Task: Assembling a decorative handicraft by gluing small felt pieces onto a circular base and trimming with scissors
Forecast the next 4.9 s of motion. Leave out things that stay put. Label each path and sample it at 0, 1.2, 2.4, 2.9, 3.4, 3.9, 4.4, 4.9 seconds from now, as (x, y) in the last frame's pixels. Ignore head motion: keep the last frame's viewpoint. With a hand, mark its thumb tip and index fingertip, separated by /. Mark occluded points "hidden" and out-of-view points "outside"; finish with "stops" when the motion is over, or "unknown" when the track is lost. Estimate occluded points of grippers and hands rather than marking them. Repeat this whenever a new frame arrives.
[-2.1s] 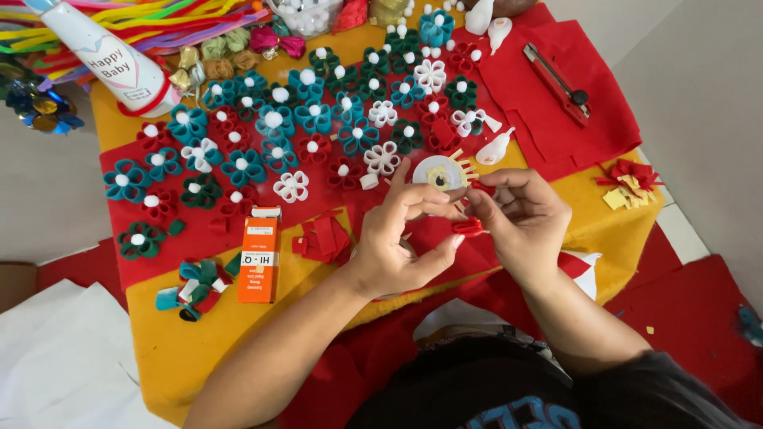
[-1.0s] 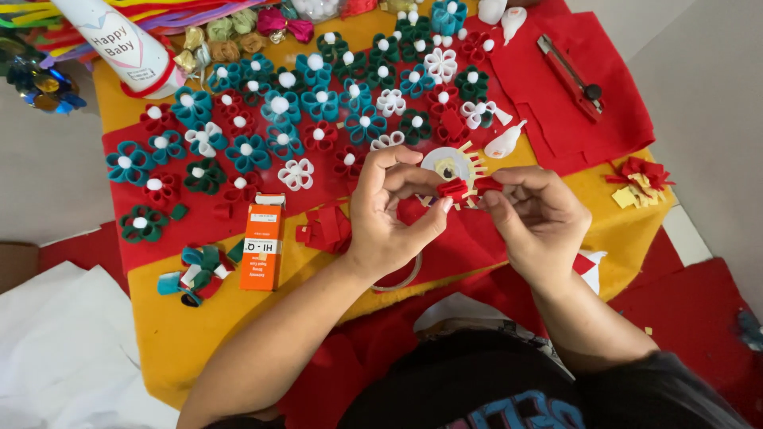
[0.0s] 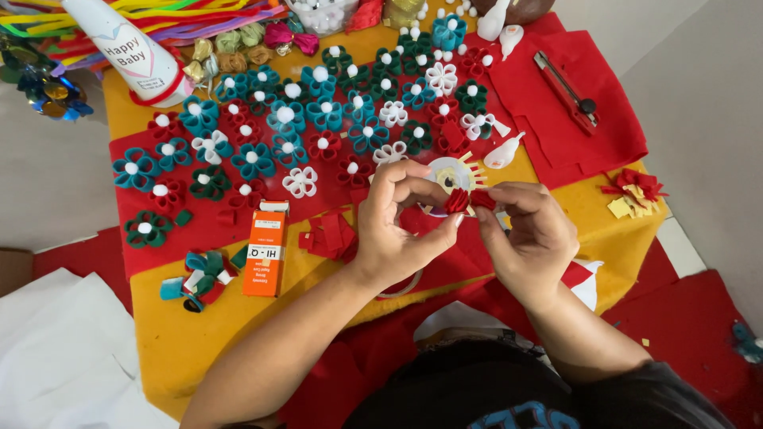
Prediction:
red felt petal cluster: (457, 201) (458, 201) (463, 210) (490, 201) (450, 193) stops
left hand: (458, 216)/(426, 173) (458, 215)/(427, 170) (465, 224)/(438, 171) (456, 202)/(447, 165) (461, 225)/(455, 172) (429, 207)/(431, 189) (429, 204)/(437, 194) (427, 205)/(432, 197)
right hand: (474, 206)/(492, 192) (464, 210)/(487, 202) (469, 226)/(477, 223) (485, 208)/(496, 188) (452, 204)/(459, 181) (440, 206)/(438, 184) (440, 199)/(439, 186) (440, 202)/(445, 176)

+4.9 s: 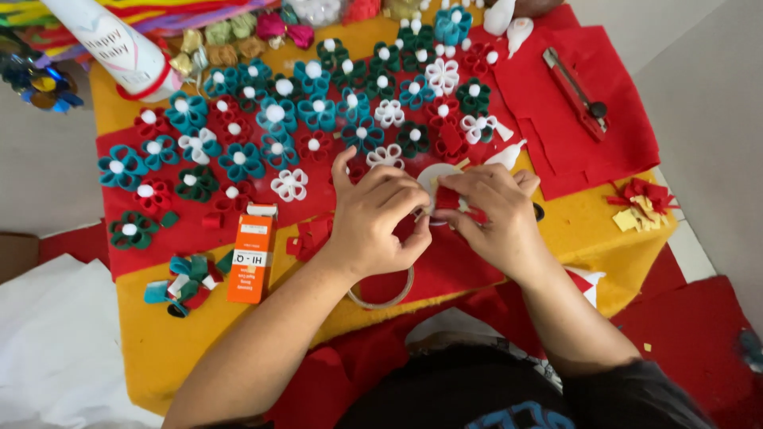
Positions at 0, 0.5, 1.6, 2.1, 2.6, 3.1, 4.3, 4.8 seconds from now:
left hand: (423, 216)/(427, 208) (420, 217)/(439, 198) (419, 235)/(433, 220) (436, 219)/(430, 192) (462, 250)/(449, 209) (438, 205)/(438, 206) (442, 221)/(437, 184) (455, 212)/(448, 187)
right hand: (437, 211)/(443, 184) (441, 211)/(451, 172) (456, 211)/(459, 196) (463, 212)/(461, 180) (463, 256)/(462, 251) (557, 215)/(563, 224) (495, 200)/(503, 203) (508, 213)/(512, 210)

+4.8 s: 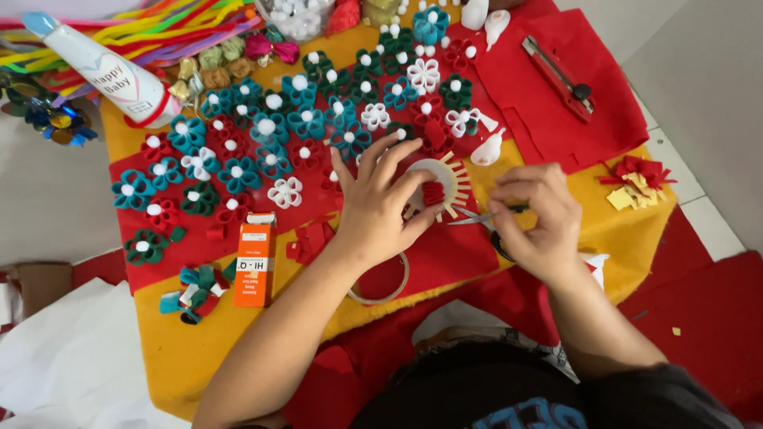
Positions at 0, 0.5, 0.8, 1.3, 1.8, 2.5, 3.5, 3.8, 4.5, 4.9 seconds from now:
left hand: (441, 203)/(430, 179) (425, 201)/(418, 185) (421, 203)/(420, 185) (406, 204)/(402, 199) (415, 211)/(408, 191) (420, 208)/(404, 193) (419, 201)/(408, 195) (420, 201)/(411, 194) (426, 205)/(412, 193) (427, 205)/(413, 195)
right hand: (490, 199)/(494, 196) (472, 213)/(474, 211) (465, 210)/(467, 206) (451, 195)/(450, 179) (462, 178)/(443, 163) (439, 195)/(429, 185) (437, 185)/(434, 184) (436, 185)/(430, 185) (438, 188)/(429, 187) (441, 192)/(434, 187)

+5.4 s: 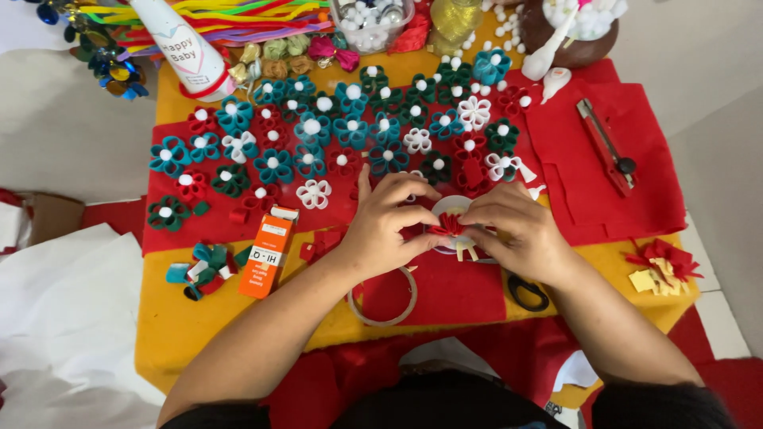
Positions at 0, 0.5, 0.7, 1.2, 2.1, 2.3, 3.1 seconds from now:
right hand: (463, 227)/(463, 220) (464, 227)/(467, 219) (464, 228)/(465, 220) (460, 226)/(465, 223) (460, 229)/(464, 223) (459, 229)/(464, 219) (492, 243)/(494, 244)

